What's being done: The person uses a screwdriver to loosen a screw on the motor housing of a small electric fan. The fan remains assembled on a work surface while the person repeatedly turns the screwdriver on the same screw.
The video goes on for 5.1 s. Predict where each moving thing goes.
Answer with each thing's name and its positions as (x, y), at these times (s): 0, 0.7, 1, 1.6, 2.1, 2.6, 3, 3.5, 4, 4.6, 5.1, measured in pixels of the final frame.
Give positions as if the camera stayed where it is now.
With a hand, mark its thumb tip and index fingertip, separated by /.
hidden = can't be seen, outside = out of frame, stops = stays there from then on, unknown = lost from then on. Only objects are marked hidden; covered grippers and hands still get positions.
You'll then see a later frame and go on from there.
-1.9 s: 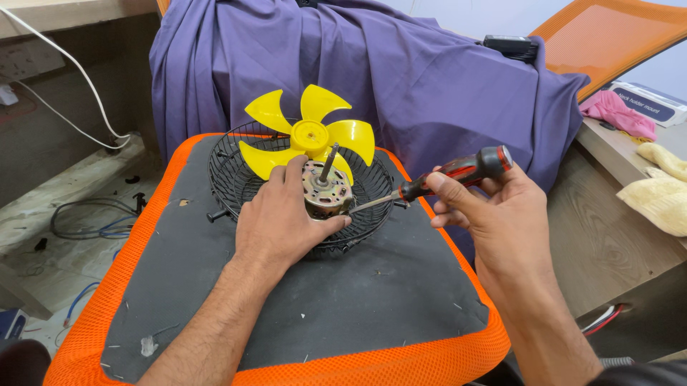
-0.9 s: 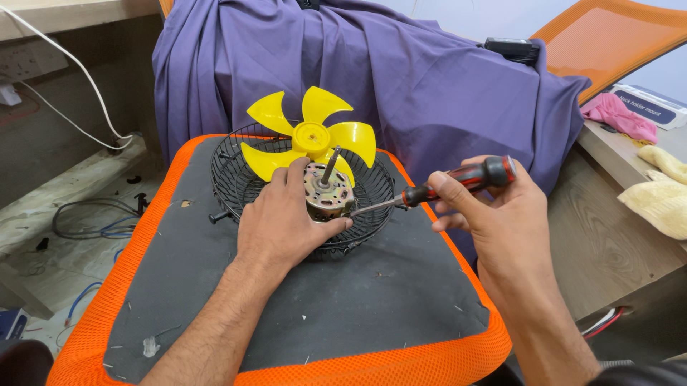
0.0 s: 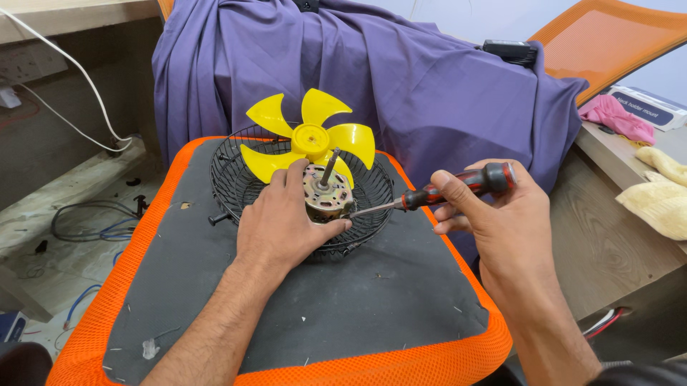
right hand: (445, 178)/(466, 169) (441, 185)/(461, 160) (443, 184)/(464, 161) (445, 184)/(464, 163) (442, 180)/(456, 159) (445, 184)/(464, 156) (441, 185)/(453, 157) (441, 182)/(460, 158) (441, 185)/(453, 162) (442, 186)/(454, 163) (443, 183)/(467, 159)

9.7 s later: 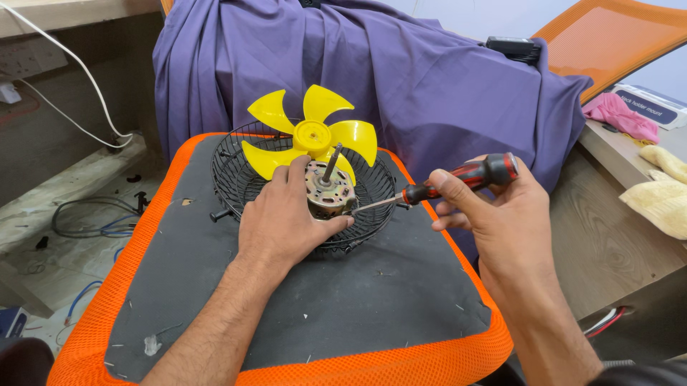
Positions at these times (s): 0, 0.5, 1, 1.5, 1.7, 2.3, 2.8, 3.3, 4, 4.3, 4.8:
right hand: (442, 178)/(466, 166) (441, 183)/(457, 161) (443, 183)/(464, 156) (437, 179)/(465, 164) (438, 185)/(456, 164) (435, 181)/(452, 163) (443, 182)/(465, 158) (440, 181)/(465, 172) (445, 183)/(468, 157) (444, 184)/(468, 160) (438, 179)/(457, 165)

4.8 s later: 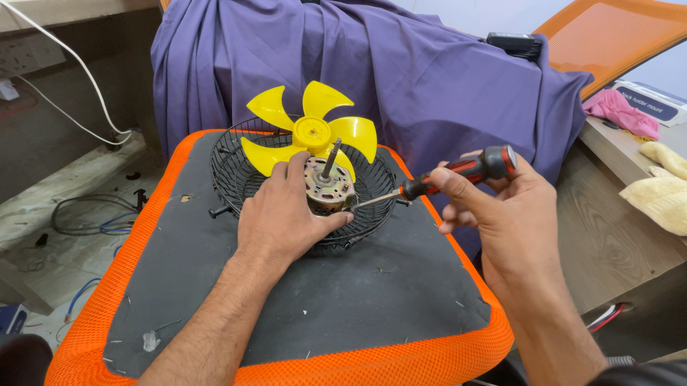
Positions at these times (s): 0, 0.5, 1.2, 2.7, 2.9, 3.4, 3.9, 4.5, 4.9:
left hand: (350, 221)/(303, 155) (350, 222)/(303, 155) (352, 232)/(310, 152) (349, 229)/(313, 152) (350, 227)/(314, 152) (349, 228)/(312, 152) (350, 227)/(312, 156) (349, 228)/(313, 154) (348, 225)/(317, 151)
right hand: (438, 176)/(457, 161) (445, 180)/(467, 153) (441, 178)/(459, 144) (436, 172)/(453, 151) (439, 178)/(454, 144) (445, 169)/(467, 159) (444, 176)/(453, 150) (448, 176)/(464, 148) (441, 177)/(453, 154)

